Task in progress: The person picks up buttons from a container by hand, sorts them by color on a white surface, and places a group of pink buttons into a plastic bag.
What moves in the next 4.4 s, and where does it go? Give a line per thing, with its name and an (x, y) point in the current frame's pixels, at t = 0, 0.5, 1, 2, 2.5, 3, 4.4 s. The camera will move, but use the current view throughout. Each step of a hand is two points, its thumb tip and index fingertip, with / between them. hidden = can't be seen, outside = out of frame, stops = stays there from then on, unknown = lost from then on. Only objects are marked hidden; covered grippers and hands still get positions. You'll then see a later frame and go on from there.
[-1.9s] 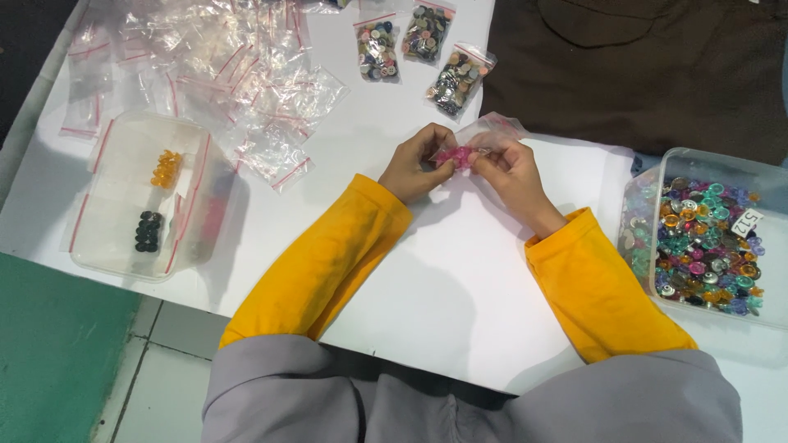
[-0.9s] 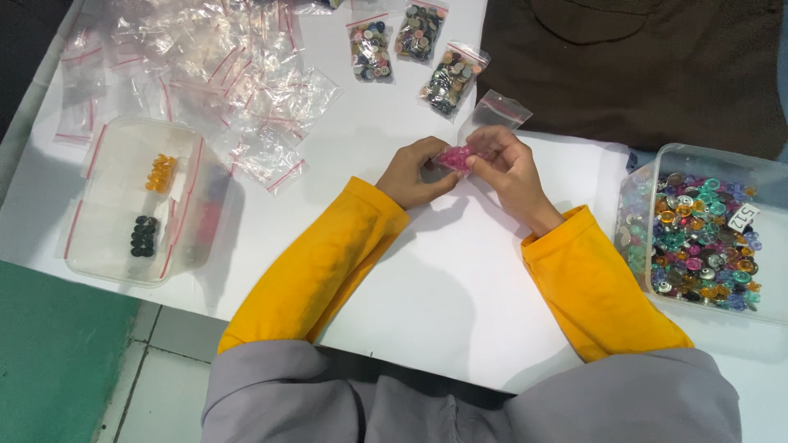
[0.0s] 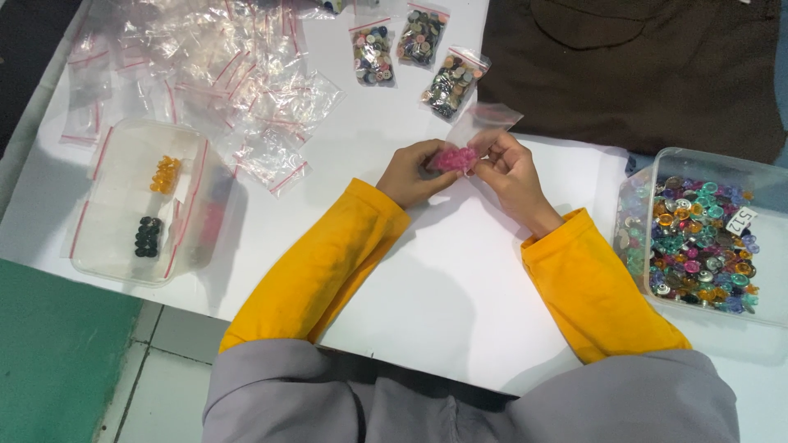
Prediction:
small zip bag of pink buttons: (467, 146) (464, 153) (463, 151) (465, 160) (455, 160) (462, 145) (465, 142)
left hand: (461, 172)/(459, 154) (457, 177)/(456, 164) (462, 179)/(458, 153) (457, 182)/(459, 158) (449, 178)/(453, 160) (457, 168)/(453, 141) (451, 155)/(448, 144)
right hand: (470, 162)/(471, 146) (461, 170)/(470, 146) (467, 163)/(476, 148) (464, 171)/(469, 157) (451, 170)/(458, 157) (471, 152)/(472, 145) (461, 164)/(464, 150)

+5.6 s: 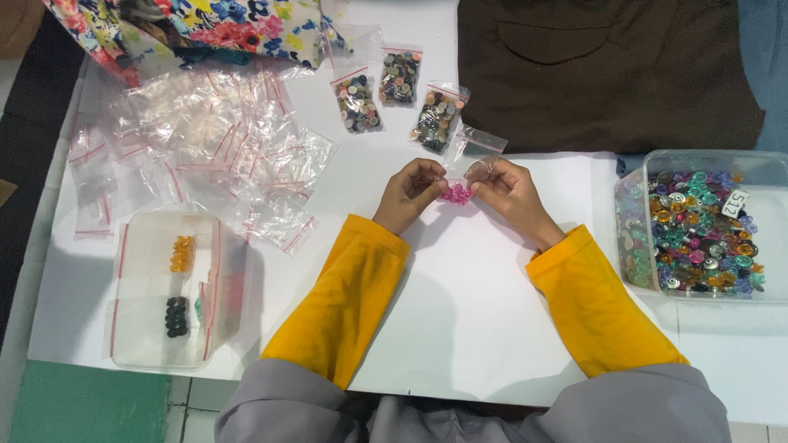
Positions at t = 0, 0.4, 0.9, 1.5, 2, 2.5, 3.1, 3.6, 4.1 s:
small zip bag of pink buttons: (464, 175) (467, 174) (460, 179) (446, 205) (450, 208) (449, 215) (447, 213) (462, 174) (463, 176)
left hand: (448, 185)/(447, 173) (449, 184)/(448, 172) (439, 183)/(439, 178) (442, 178)/(442, 173) (439, 175)/(436, 179) (445, 179)/(448, 184) (444, 179)/(444, 183) (453, 189)/(442, 161) (458, 200)/(451, 183)

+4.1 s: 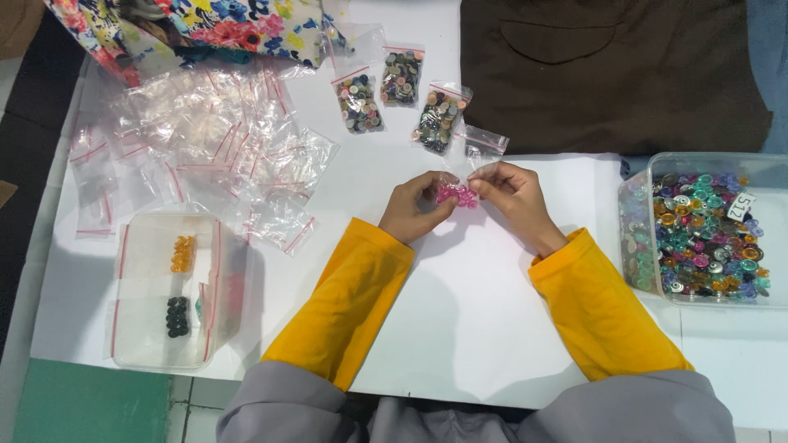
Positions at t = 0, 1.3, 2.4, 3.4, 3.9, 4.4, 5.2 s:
small zip bag of pink buttons: (465, 177) (458, 179) (308, 231) (174, 289) (170, 298) (177, 292) (190, 282)
left hand: (460, 201)/(453, 183) (457, 200)/(453, 178) (299, 255)/(285, 261) (148, 311)/(139, 325) (131, 322)/(115, 330) (163, 308)/(107, 314) (432, 226)/(429, 209)
right hand: (469, 182)/(470, 179) (459, 188)/(458, 187) (299, 245)/(291, 235) (169, 281)/(175, 270) (161, 288)/(167, 267) (145, 277)/(144, 251) (451, 251)/(451, 221)

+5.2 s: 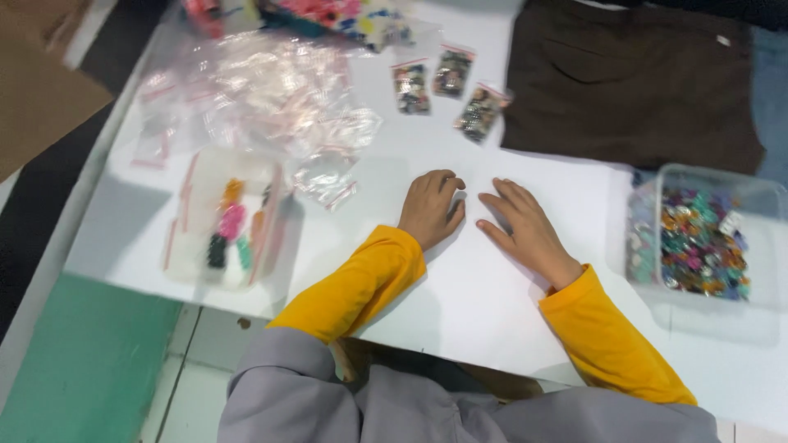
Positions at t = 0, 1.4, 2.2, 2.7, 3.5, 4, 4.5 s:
left hand: (461, 202)/(461, 186) (655, 238)/(687, 207) (662, 255)/(668, 227) (663, 231)/(664, 226) (693, 214)/(705, 208) (673, 241)/(692, 215) (647, 221)/(654, 211)
right hand: (479, 222)/(481, 197) (680, 234)/(689, 219) (665, 250)/(680, 210) (700, 244)/(688, 222) (730, 245)/(702, 226) (742, 257)/(716, 241) (687, 238)/(687, 230)

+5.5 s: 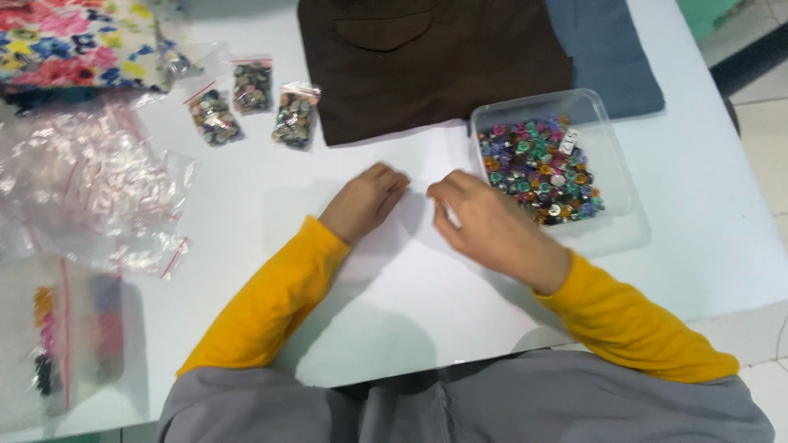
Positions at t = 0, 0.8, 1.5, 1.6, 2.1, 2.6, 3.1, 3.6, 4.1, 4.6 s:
orange button: (405, 188) (369, 200) (356, 196) stops
orange button: (430, 193) (388, 195) stops
orange button: hidden hidden hidden hidden hidden hidden hidden (401, 143) (281, 205) hidden
left hand: (404, 189)/(408, 182) (372, 206)/(372, 193) (362, 203)/(360, 187) (362, 203)/(359, 185) (368, 194)/(364, 170) (508, 156)/(508, 157) (496, 148)/(496, 158) (404, 149)/(408, 131) (289, 212)/(288, 201) (303, 202)/(294, 197)
right hand: (434, 207)/(429, 199) (383, 202)/(375, 190) (385, 197)/(378, 181) (385, 197)/(378, 180) (394, 203)/(372, 183) (513, 176)/(509, 164) (507, 162)/(514, 165) (418, 150)/(418, 138) (323, 202)/(318, 197) (307, 207)/(318, 194)

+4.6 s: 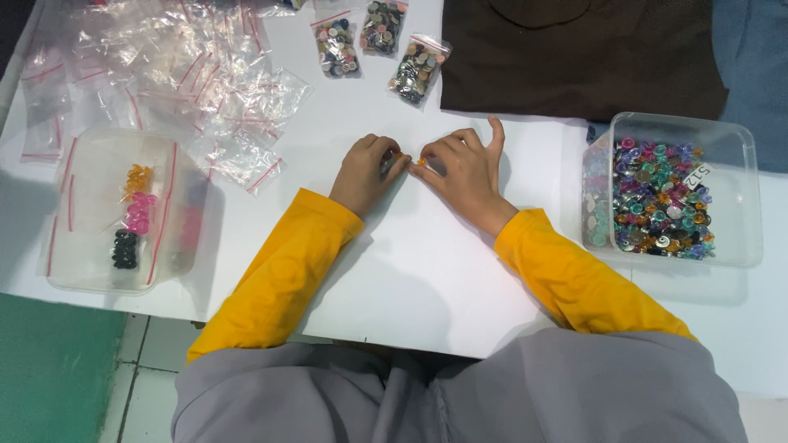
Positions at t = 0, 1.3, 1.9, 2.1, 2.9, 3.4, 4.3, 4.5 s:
orange button: hidden hidden hidden hidden (700, 172) (621, 178) (496, 189) (492, 191)
left hand: (405, 159)/(396, 151) (645, 218)/(664, 196) (623, 188)/(610, 189) (630, 196)/(626, 194) (686, 188)/(694, 170) (681, 179)/(700, 171) (447, 191)/(454, 178) (433, 198)/(439, 188)
right hand: (412, 164)/(427, 155) (665, 240)/(672, 188) (658, 203)/(657, 185) (676, 193)/(666, 178) (696, 181)/(685, 164) (693, 183)/(682, 164) (488, 195)/(501, 191) (481, 200)/(495, 194)

